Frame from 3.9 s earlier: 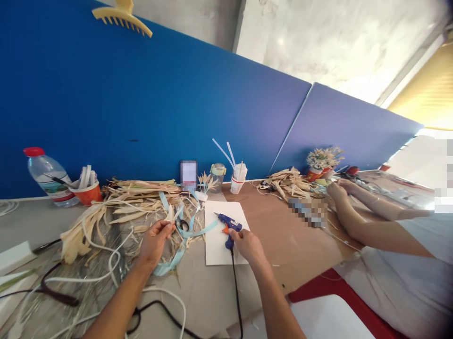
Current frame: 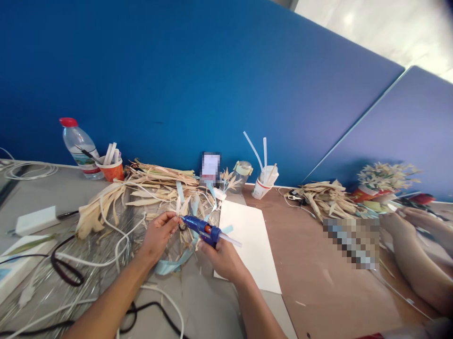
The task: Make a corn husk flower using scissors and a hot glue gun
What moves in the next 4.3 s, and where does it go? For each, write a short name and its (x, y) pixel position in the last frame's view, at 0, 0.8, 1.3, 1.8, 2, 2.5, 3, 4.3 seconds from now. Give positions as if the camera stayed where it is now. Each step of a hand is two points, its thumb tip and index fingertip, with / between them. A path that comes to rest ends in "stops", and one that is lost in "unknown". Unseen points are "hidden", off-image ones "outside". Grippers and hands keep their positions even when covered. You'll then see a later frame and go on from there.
blue hot glue gun: (205, 230) (204, 230) (204, 230) (235, 221) (246, 227) (249, 238) (247, 241) (253, 243)
corn husk flower petals: (179, 211) (179, 211) (179, 211) (181, 210) (182, 211) (184, 212) (185, 214) (190, 219)
left hand: (181, 218)/(178, 218) (180, 218)/(178, 219) (181, 218)/(178, 218) (180, 218)/(178, 218) (182, 219)/(180, 220) (182, 221)/(182, 220) (185, 223)/(186, 222) (190, 227)/(189, 228)
right hand: (202, 242)/(200, 243) (202, 242)/(201, 242) (202, 243)/(200, 243) (231, 227)/(226, 237) (245, 231)/(241, 236) (252, 234)/(247, 244) (248, 248)/(244, 248) (193, 224)/(192, 226)

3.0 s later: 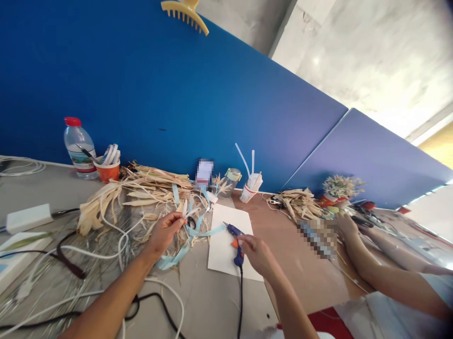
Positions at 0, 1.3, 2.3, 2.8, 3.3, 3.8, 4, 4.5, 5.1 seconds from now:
corn husk flower petals: (186, 212) (190, 217) (192, 216) (192, 218) (190, 218) (192, 219) (192, 220) (190, 218) (193, 221)
left hand: (186, 220)/(186, 219) (190, 224)/(188, 226) (191, 223)/(189, 224) (190, 223)/(190, 223) (191, 224)/(190, 223) (192, 224)/(191, 223) (192, 225)/(191, 224) (188, 223)/(188, 223) (192, 226)/(192, 226)
right hand: (239, 241)/(236, 242) (193, 221)/(191, 223) (202, 215)/(198, 219) (203, 216)/(203, 223) (195, 222)/(198, 229) (201, 221)/(198, 227) (202, 223)/(199, 228) (201, 226)/(200, 224) (204, 223)/(200, 229)

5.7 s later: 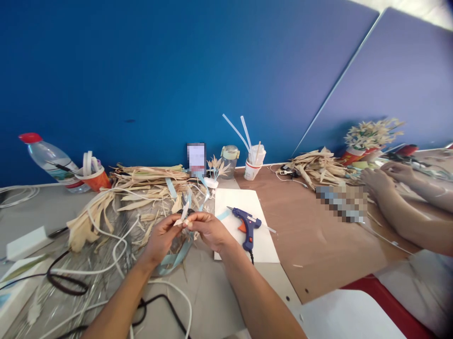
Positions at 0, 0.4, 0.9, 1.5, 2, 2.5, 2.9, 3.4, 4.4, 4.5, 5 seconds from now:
corn husk flower petals: (183, 218) (177, 211) (181, 215) (182, 215) (182, 216) (181, 216) (177, 218) (176, 222) (168, 208) (164, 206) (157, 207)
left hand: (185, 222)/(186, 221) (177, 216)/(178, 215) (183, 219)/(183, 216) (183, 219)/(184, 217) (185, 220)/(186, 218) (183, 220)/(182, 218) (183, 219)/(180, 217) (183, 220)/(179, 224) (171, 213)/(172, 215) (171, 213)/(168, 218) (167, 211)/(165, 214)
right hand: (187, 226)/(187, 224) (199, 211)/(196, 207) (190, 216)/(187, 215) (191, 215)/(187, 218) (192, 216)/(189, 220) (200, 210)/(198, 219) (190, 219)/(188, 220) (189, 218)/(187, 222) (196, 213)/(192, 216) (196, 213)/(193, 216) (204, 209)/(202, 208)

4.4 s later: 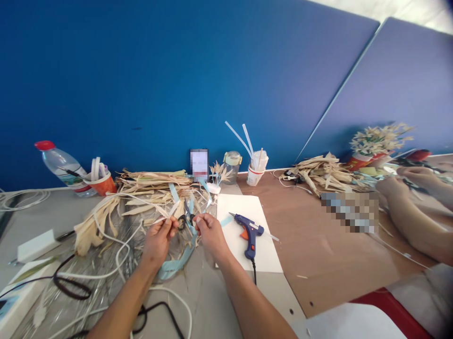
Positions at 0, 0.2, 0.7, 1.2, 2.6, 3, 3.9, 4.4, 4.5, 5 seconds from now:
corn husk flower petals: (171, 214) (167, 212) (160, 213) (163, 211) stops
left hand: (173, 218)/(174, 221) (174, 219)/(170, 223) (170, 217)/(167, 219) (169, 215)/(171, 217) stops
right hand: (198, 219)/(194, 222) (198, 219)/(195, 222) (206, 215)/(204, 214) (205, 214)/(201, 215) (209, 212)/(208, 214) (181, 209)/(185, 209) (179, 242)/(186, 237) (182, 239)/(187, 236) (180, 240)/(185, 235) (196, 234)/(192, 236)

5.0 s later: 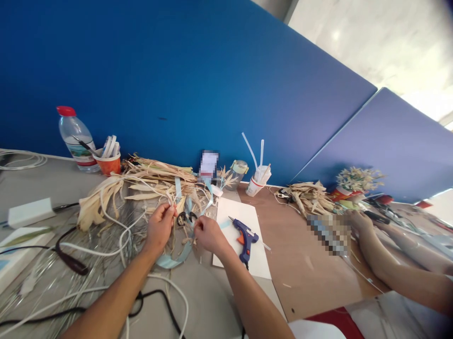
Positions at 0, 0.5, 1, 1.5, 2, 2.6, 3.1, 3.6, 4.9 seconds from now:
corn husk flower petals: (173, 201) (184, 204) (181, 214) (177, 211) (185, 213) (200, 216) (201, 221) stops
left hand: (176, 206)/(177, 210) (187, 212)/(188, 215) (197, 219)/(192, 223) (194, 215)/(189, 223) (196, 218)/(193, 224) (199, 223)/(197, 224) stops
right hand: (199, 229)/(195, 231) (204, 223)/(204, 219) (204, 223)/(203, 219) (205, 227)/(193, 216) (210, 215)/(206, 215) (211, 214)/(209, 215) (209, 215)/(207, 214) (207, 216)/(206, 216) (207, 217)/(207, 218)

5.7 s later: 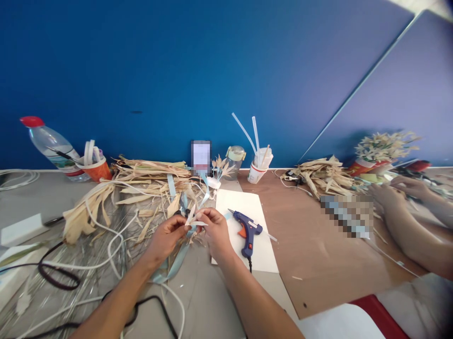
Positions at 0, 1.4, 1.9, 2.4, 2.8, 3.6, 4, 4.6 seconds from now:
blue hot glue gun: (250, 227) hidden (246, 225) (248, 226) (233, 206) (222, 209) (216, 212) (211, 215)
corn husk flower petals: (193, 219) (185, 215) (182, 210) (183, 213) (178, 211) stops
left hand: (192, 226)/(189, 228) (186, 224)/(185, 226) (184, 221)/(182, 221) (184, 220)/(183, 221) (180, 219)/(180, 221) stops
right hand: (199, 214)/(199, 217) (236, 205)/(236, 210) (249, 237)/(251, 246) (250, 235)/(252, 244) (241, 208)/(227, 211) (220, 215)/(211, 220) (215, 217)/(210, 228) (208, 221)/(208, 234)

